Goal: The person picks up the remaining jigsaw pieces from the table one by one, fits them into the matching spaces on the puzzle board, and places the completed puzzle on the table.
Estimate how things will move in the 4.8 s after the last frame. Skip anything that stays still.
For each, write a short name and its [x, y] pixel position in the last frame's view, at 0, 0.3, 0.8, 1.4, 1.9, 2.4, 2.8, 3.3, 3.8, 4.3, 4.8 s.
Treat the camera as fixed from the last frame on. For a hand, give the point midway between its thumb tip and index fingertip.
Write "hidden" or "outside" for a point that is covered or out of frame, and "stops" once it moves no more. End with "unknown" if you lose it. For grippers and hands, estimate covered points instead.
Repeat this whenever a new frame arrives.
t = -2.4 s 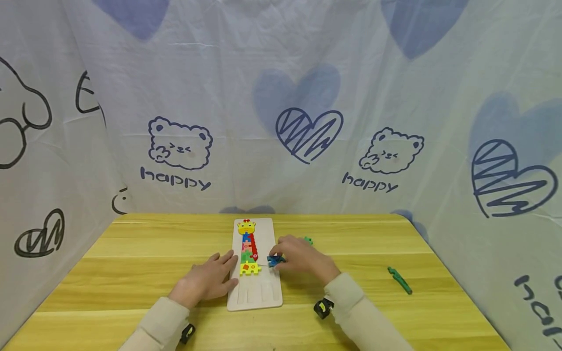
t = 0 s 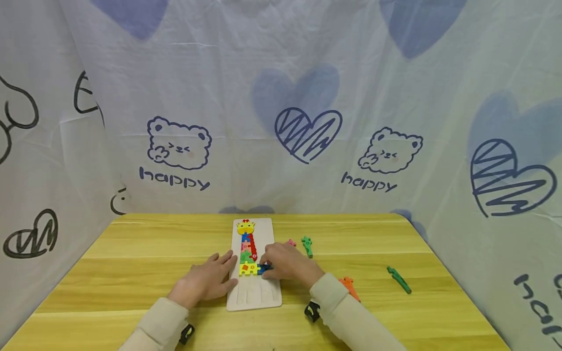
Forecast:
pink giraffe leg puzzle piece: [292, 244] [292, 244] [292, 244] [292, 244] [291, 252] [291, 253] [284, 255] [271, 264] [260, 275] [250, 283] [244, 288]
right hand: [260, 267] [261, 264] [276, 245] [281, 247] [283, 249] [283, 250] [278, 252] [264, 261] [253, 270] [244, 281] [239, 285]

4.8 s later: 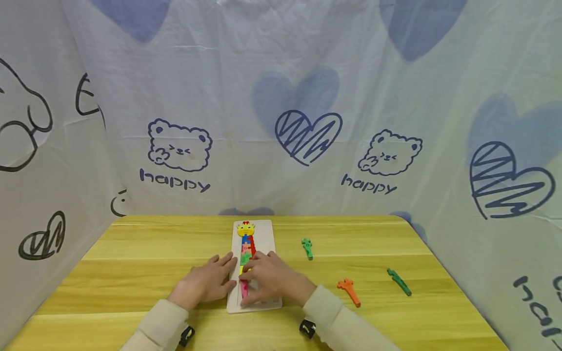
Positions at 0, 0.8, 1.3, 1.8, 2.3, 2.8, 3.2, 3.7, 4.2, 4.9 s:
light green giraffe leg puzzle piece: [307, 248] [307, 248] [307, 248] [307, 248] [307, 248] [307, 248] [308, 248] [309, 249] [303, 248] [289, 257]
right hand: [239, 287] [240, 289] [241, 291] [244, 286] [269, 262] [293, 247] [300, 247] [302, 247] [297, 244] [283, 255]

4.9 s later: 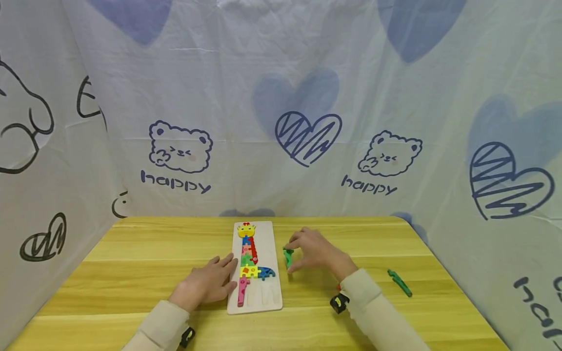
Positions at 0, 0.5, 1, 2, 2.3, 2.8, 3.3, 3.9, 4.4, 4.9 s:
light green giraffe leg puzzle piece: [289, 258] [279, 268] [267, 278] [255, 286] [252, 288] stops
right hand: [284, 256] [274, 266] [263, 275] [250, 285] [249, 286] [247, 288] [247, 288] [247, 288] [248, 287] [260, 281]

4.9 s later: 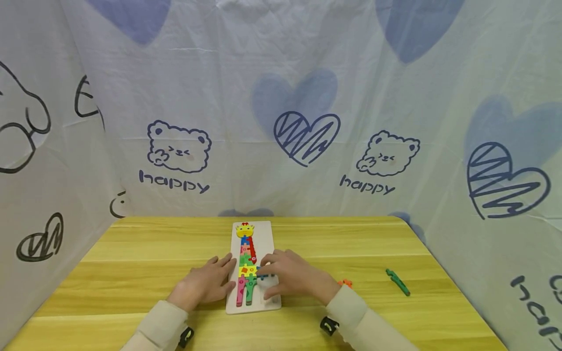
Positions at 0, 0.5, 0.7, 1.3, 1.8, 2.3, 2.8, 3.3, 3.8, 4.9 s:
orange giraffe leg puzzle piece: [346, 284] [346, 284] [346, 284] [346, 284] [347, 290] [349, 292] [342, 288] [328, 277] [306, 273] [269, 282]
right hand: [259, 280] [283, 279] [295, 278] [323, 282] [335, 287] [339, 289] [333, 284] [321, 273] [300, 270] [264, 278]

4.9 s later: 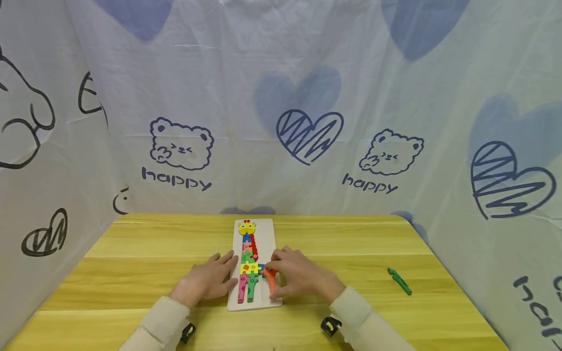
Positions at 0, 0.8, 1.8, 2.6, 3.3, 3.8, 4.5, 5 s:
right hand: [266, 277] [258, 282] [262, 280] [303, 273] [349, 269] [373, 275] [390, 280] [387, 279]

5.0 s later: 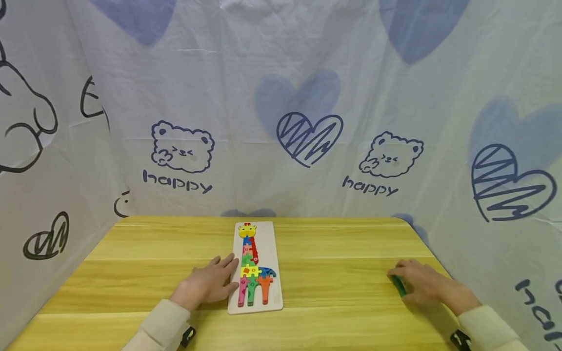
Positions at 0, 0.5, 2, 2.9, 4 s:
dark green giraffe leg puzzle piece: [399, 285] [369, 278] [283, 285] [276, 288] [276, 288]
right hand: [387, 281] [357, 273] [278, 279] [269, 283] [269, 281]

